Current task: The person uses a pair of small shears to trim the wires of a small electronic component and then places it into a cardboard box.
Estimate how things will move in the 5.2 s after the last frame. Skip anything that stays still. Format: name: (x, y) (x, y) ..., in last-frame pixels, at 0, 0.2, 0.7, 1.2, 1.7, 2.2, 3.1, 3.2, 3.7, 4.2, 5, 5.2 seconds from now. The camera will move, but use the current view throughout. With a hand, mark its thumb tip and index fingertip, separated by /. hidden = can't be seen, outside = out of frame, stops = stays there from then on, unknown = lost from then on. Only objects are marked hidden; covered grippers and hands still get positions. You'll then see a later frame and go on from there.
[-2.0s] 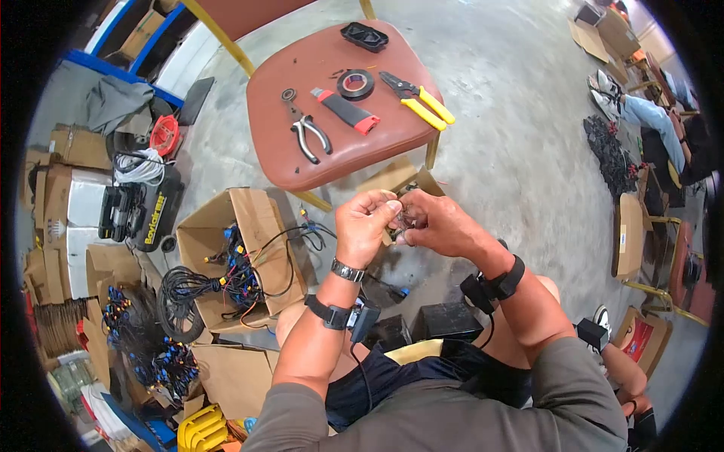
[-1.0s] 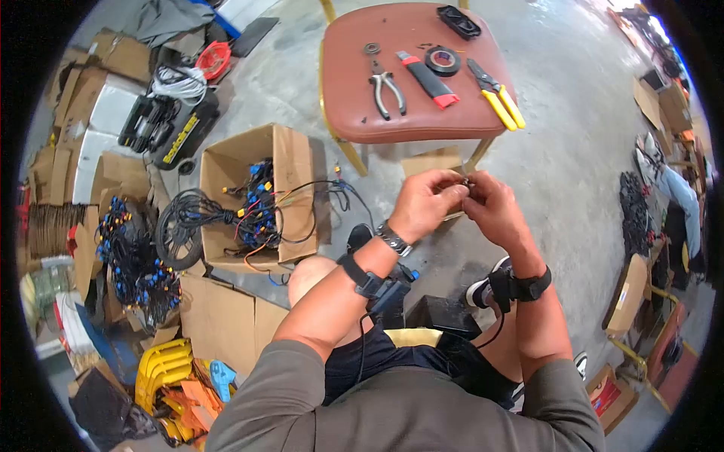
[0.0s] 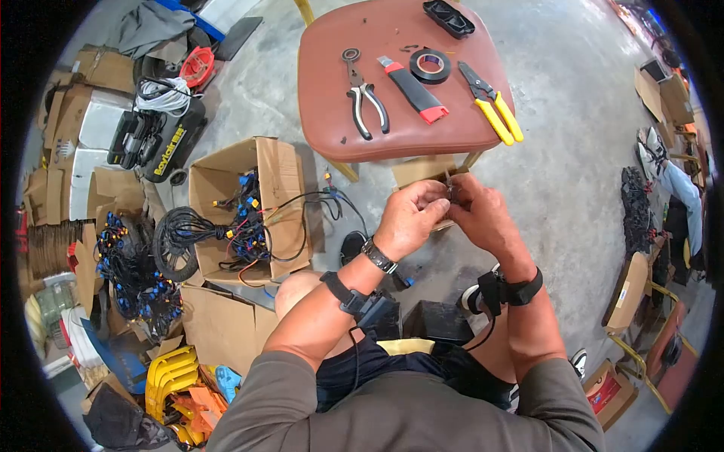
small metal shears: (451, 190) (454, 186) (449, 189) (462, 194) (461, 199) (456, 202) stops
small dark electronic component: (343, 140) (343, 140) (332, 152) (381, 165) (435, 182) (435, 181) (438, 188) stops
left hand: (443, 202)/(443, 191) (377, 155)/(372, 152) (343, 146)/(341, 140) (396, 167)/(396, 159) (433, 186)/(431, 180) (431, 184)/(430, 163) (439, 192)/(437, 157) (440, 191)/(436, 155) (436, 188)/(432, 153) stops
right hand: (449, 207)/(453, 183) (453, 203)/(457, 182) (447, 204)/(454, 184) (456, 208)/(465, 192) (462, 219)/(468, 202) (458, 229)/(466, 210) stops

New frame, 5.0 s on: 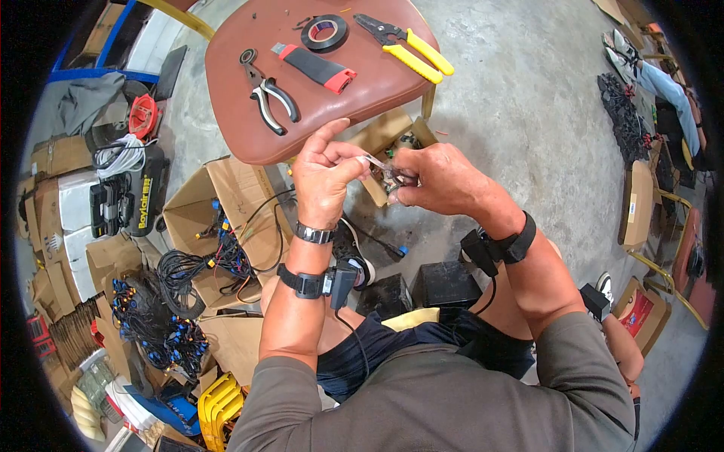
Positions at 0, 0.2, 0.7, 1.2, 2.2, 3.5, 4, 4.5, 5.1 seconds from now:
small metal shears: (389, 171) (390, 171) (391, 172) (393, 171) (393, 173) (411, 207) stops
small dark electronic component: (365, 157) (366, 158) (366, 158) (369, 161) (371, 163) (390, 198) (394, 192) (380, 193) (384, 190)
left hand: (364, 160)/(347, 123) (366, 161)/(347, 122) (366, 161)/(348, 122) (370, 164)/(351, 122) (373, 165)/(354, 123) (392, 202)/(376, 151) (393, 197)/(378, 152) (374, 196)/(358, 156) (384, 191)/(365, 148)
right hand: (400, 198)/(408, 175) (399, 199)/(409, 176) (400, 198)/(408, 174) (400, 200)/(408, 175) (403, 202)/(411, 177) (417, 238)/(429, 212) (417, 235)/(430, 213) (405, 237)/(422, 213) (409, 233)/(427, 209)

